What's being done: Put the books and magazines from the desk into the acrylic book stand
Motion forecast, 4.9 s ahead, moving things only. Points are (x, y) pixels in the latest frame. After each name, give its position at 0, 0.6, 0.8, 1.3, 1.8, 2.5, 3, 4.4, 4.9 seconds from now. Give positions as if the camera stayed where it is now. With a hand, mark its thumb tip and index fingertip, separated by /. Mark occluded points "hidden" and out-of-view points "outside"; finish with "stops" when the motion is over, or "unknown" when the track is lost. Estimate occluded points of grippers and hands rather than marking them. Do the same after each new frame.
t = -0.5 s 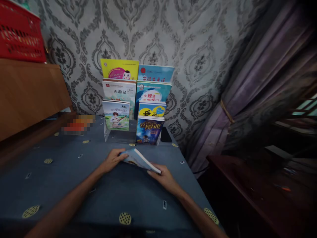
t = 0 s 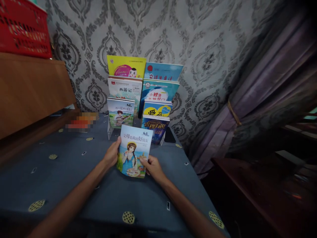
light blue book with a girl in a straw hat on the cover: (134, 152) (136, 154) (136, 154) (136, 152) (133, 149) (118, 136) (119, 120) (122, 136) (122, 135)
left hand: (122, 136)/(128, 141) (130, 151)/(132, 150) (130, 153)/(132, 152) (130, 153)/(133, 150) (123, 155)/(126, 152) (110, 141)/(113, 139) (111, 125)/(111, 124) (113, 133)/(110, 133) (113, 135)/(111, 135)
right hand: (139, 159)/(136, 161) (143, 161)/(140, 159) (142, 162)/(139, 157) (143, 161)/(140, 157) (143, 155)/(140, 151) (130, 144)/(128, 144) (132, 127)/(129, 126) (135, 132)/(131, 131) (134, 136)/(134, 140)

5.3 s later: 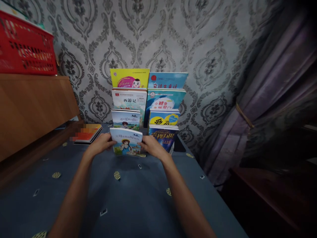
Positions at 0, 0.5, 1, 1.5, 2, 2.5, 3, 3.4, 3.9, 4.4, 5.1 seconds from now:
light blue book with a girl in a straw hat on the cover: (127, 143) (127, 132) (128, 134) (128, 133) (127, 129) (127, 130) (126, 128) stops
left hand: (116, 142)/(113, 143) (116, 132)/(114, 133) (116, 133)/(115, 133) (116, 134)/(116, 133) (115, 129)/(114, 130) (115, 130)/(114, 131) (113, 128)/(112, 129) (113, 128)/(112, 130) (113, 126)/(112, 129) stops
right hand: (139, 143)/(137, 146) (140, 134)/(138, 132) (140, 135)/(137, 134) (140, 135)/(137, 135) (141, 130)/(138, 130) (141, 131)/(137, 130) (140, 131)/(137, 132) (140, 131)/(137, 132) (141, 129)/(138, 129) (139, 126)/(136, 125) (139, 126)/(137, 124)

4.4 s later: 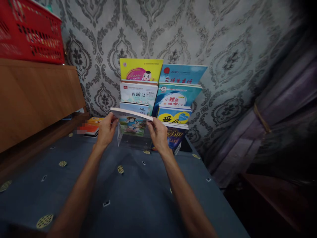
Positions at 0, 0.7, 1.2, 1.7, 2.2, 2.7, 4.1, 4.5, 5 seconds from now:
right hand: (147, 122)/(144, 120) (147, 122)/(144, 120) (148, 122)/(144, 122) (147, 121)/(143, 120) (150, 120)/(145, 117) (147, 123)/(145, 115) (140, 125)/(143, 117) stops

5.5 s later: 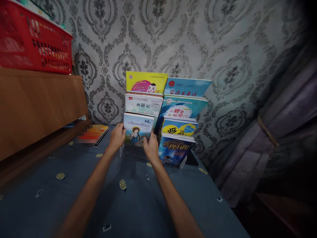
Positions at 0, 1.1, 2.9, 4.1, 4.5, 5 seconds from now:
left hand: (125, 129)/(126, 129) (125, 128)/(127, 126) (121, 126)/(123, 121) (106, 157)/(108, 155) (102, 149)/(100, 144) (93, 143)/(94, 142)

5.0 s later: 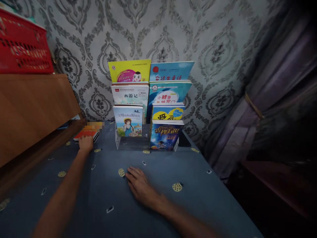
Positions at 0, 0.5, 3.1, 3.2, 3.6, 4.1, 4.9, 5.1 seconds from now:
orange book with historical figures on the cover: (88, 131) (89, 131) (92, 143) (92, 145) (93, 155) (103, 180) (110, 208) (110, 209)
left hand: (90, 140)/(91, 140) (95, 139)/(96, 139) (96, 131)/(93, 132) unknown

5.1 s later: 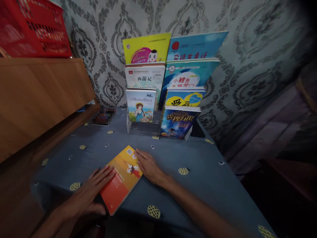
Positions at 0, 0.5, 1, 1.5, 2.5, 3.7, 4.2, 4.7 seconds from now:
orange book with historical figures on the cover: (121, 178) (119, 173) (125, 145) (134, 153) (137, 156) (138, 162) stops
left hand: (107, 211)/(114, 173) (106, 191)/(111, 175) (113, 139)/(110, 144) (144, 125)/(134, 131) (126, 149)/(127, 151) (130, 149)/(133, 146) stops
right hand: (137, 161)/(133, 153) (137, 171)/(133, 159) (144, 159)/(141, 154) (145, 158)/(143, 153) (151, 148)/(149, 154) (138, 159)/(133, 154) (143, 152)/(142, 143) (143, 171)/(142, 154)

